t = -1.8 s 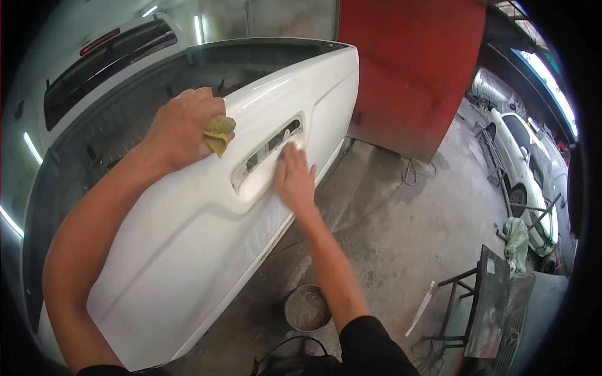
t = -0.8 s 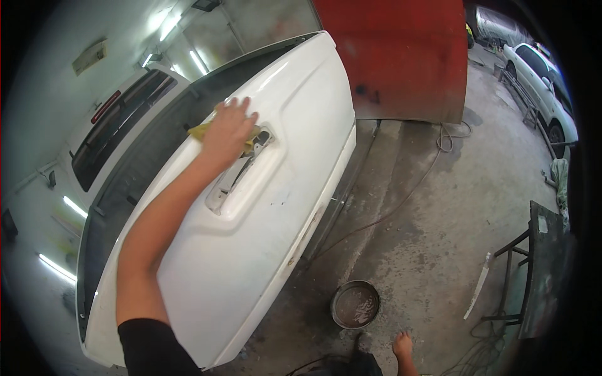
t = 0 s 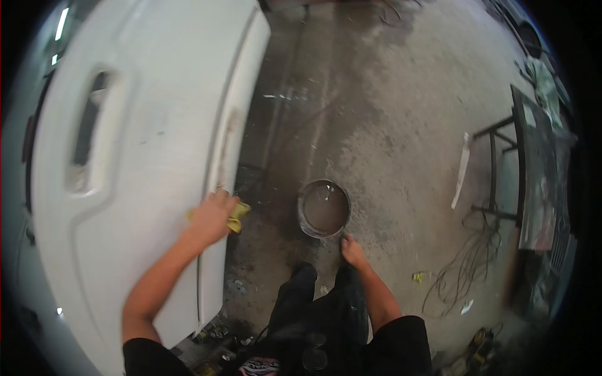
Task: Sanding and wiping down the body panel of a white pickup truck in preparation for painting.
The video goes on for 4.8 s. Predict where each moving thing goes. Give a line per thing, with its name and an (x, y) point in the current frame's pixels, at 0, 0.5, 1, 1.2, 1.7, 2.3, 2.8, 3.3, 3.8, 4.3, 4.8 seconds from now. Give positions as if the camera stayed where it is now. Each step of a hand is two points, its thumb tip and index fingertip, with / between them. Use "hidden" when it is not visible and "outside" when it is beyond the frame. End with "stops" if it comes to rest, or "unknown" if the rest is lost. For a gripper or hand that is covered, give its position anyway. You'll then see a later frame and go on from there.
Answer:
yellow-green cloth: (233, 216) (330, 223) (318, 226) (312, 228) (66, 205) (76, 96) (63, 263) (71, 288) (72, 289) (72, 286) (70, 292)
dark sandpaper pad: hidden (340, 221) (343, 222) (345, 223) hidden hidden (105, 150) (90, 87) (83, 173) (91, 174) (82, 82)
left hand: (230, 218)/(232, 196) (331, 226)/(333, 218) (330, 235)/(329, 231) (315, 214)/(319, 220) (80, 208)/(59, 185) (94, 105)/(85, 83) (82, 281)/(60, 255) (87, 298)/(59, 273) (88, 297)/(60, 276) (91, 296)/(60, 273) (85, 299)/(55, 278)
right hand: (342, 242)/(347, 234) (340, 217)/(348, 212) (328, 230)/(331, 228) (348, 219)/(347, 216) (413, 267)/(415, 261) (358, 242)/(368, 232) (116, 178)/(101, 142) (85, 113)/(96, 80) (92, 172)/(84, 141) (109, 174)/(80, 159) (102, 95)/(78, 83)

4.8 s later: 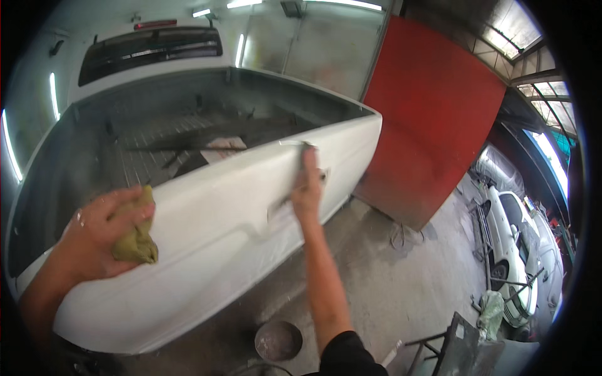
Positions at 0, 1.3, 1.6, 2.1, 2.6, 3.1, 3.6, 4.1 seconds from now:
yellow-green cloth: (136, 235) (166, 223) (175, 221) (177, 224) (179, 225) (188, 219) stops
dark sandpaper pad: (306, 153) (270, 171) (269, 157) (260, 165) (325, 139) (320, 147) (327, 140) (309, 146)
left hand: (137, 257)/(147, 207) (169, 255)/(177, 200) (175, 253)/(185, 201) (177, 258)/(186, 208) (182, 257)/(190, 205) (186, 252)/(195, 203) unknown
right hand: (300, 175)/(307, 151) (285, 180)/(283, 154) (273, 168)/(270, 152) (279, 178)/(267, 160) (329, 149)/(326, 145) (321, 152)/(319, 145) (327, 144)/(324, 134) (309, 153)/(310, 141)

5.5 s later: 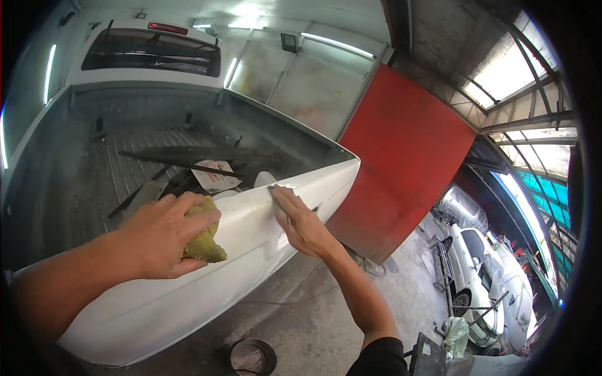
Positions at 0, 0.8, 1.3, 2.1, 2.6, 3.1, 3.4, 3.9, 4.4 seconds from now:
yellow-green cloth: (203, 237) (201, 233) (201, 234) (186, 231) (279, 182) (290, 175) (201, 212) (110, 269) (158, 281)
dark sandpaper pad: (274, 191) (309, 191) (319, 182) (299, 203) (234, 295) (265, 342) (251, 322) (241, 310) (294, 234)
left hand: (199, 268)/(214, 221) (198, 262)/(217, 218) (195, 260)/(217, 216) (188, 268)/(202, 212) (277, 194)/(286, 169) (288, 189)/(294, 164) (196, 229)/(213, 186) (105, 285)/(121, 244) (145, 290)/(154, 256)
right hand: (278, 215)/(275, 194) (303, 208)/(308, 189) (316, 191)/(321, 178) (292, 214)/(300, 199) (231, 310)/(234, 293) (264, 346)/(264, 340) (251, 328)/(251, 320) (244, 322)/(247, 307) (283, 246)/(295, 231)

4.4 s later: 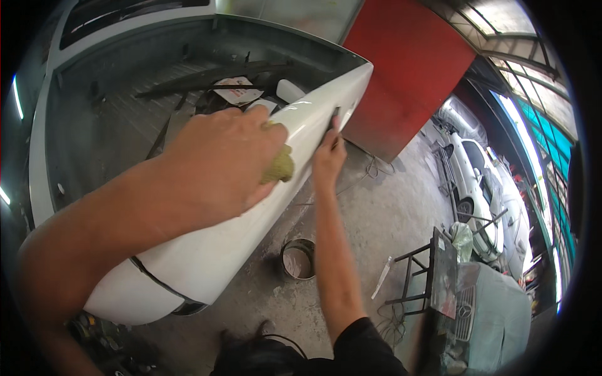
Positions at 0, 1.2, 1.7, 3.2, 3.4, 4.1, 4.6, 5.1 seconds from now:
yellow-green cloth: (277, 160) (215, 158) (213, 147) hidden hidden (337, 136) (345, 139) (331, 143)
dark sandpaper pad: (336, 119) (244, 185) (223, 186) (379, 104) (319, 116) (313, 161) (316, 157) (310, 164)
left hand: (263, 175)/(271, 139) (204, 177)/(232, 126) (210, 168)/(231, 118) (343, 160)/(358, 145) (333, 166)/(340, 149) (332, 172)/(336, 143) (336, 176)/(331, 148) (316, 175)/(318, 155)
right hand: (331, 129)/(334, 119) (226, 216)/(245, 182) (206, 217)/(231, 186) (382, 115)/(359, 104) (351, 123)/(328, 110) (306, 171)/(321, 148) (303, 177)/(318, 153) (301, 175)/(317, 155)

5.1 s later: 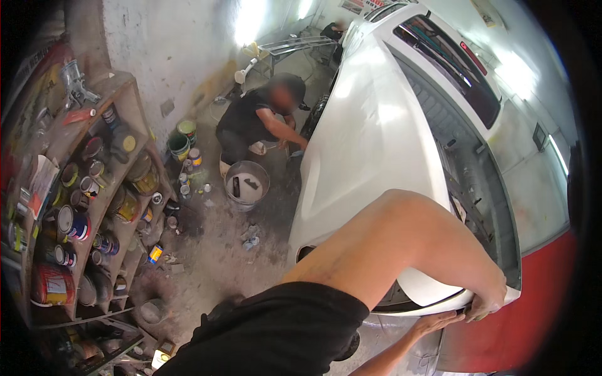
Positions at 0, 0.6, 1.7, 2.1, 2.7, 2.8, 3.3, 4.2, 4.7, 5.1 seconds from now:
yellow-green cloth: (486, 315) (479, 309) (492, 313) (486, 310) (494, 290) (493, 289) (492, 291) hidden hidden hidden
dark sandpaper pad: (458, 313) (455, 309) (468, 310) (470, 309) (474, 308) (454, 305) (445, 307) (460, 312) (466, 314) (474, 311)
left hand: (462, 320)/(471, 313) (459, 313)/(474, 304) (478, 311)/(486, 306) (474, 307)/(482, 300) (477, 296)/(485, 281) (475, 296)/(481, 281) (473, 295)/(481, 281) (478, 305)/(487, 291) stops
right hand: (454, 312)/(462, 313) (452, 310)/(466, 310) (459, 310)/(471, 306) (461, 314)/(469, 306) (468, 312)/(474, 305) (450, 314)/(462, 305) (441, 314)/(459, 306) (484, 311)/(486, 306) (471, 316)/(476, 311) (477, 314)/(482, 309)

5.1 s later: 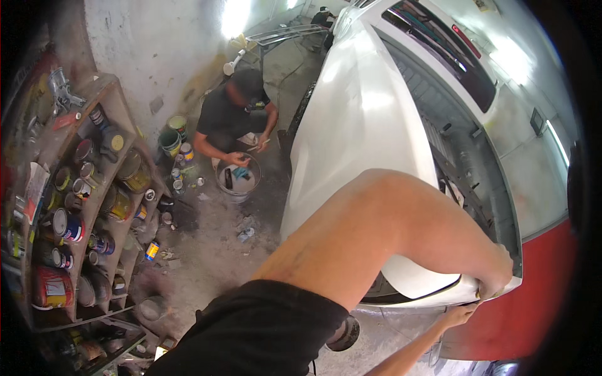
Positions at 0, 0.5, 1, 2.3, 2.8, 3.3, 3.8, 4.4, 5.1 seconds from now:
yellow-green cloth: hidden hidden hidden (477, 265) (466, 260) (461, 254) (458, 246) (461, 249) (462, 244)
dark sandpaper pad: (472, 303) (474, 303) hidden (492, 281) (492, 276) (482, 274) (472, 265) (479, 272) (481, 276)
left hand: (475, 297)/(485, 285) (475, 295)/(484, 289) (482, 291)/(487, 279) (469, 278)/(475, 257) (446, 278)/(466, 247) (440, 274)/(462, 245) (440, 269)/(460, 240) (441, 273)/(463, 243) (439, 268)/(464, 239)
right hand: (476, 306)/(481, 300) (480, 302)/(480, 297) (476, 301)/(483, 297) (478, 284)/(490, 280) (478, 279)/(489, 275) (471, 281)/(481, 274) (460, 271)/(475, 267) (468, 279)/(482, 273) (468, 277)/(477, 275)

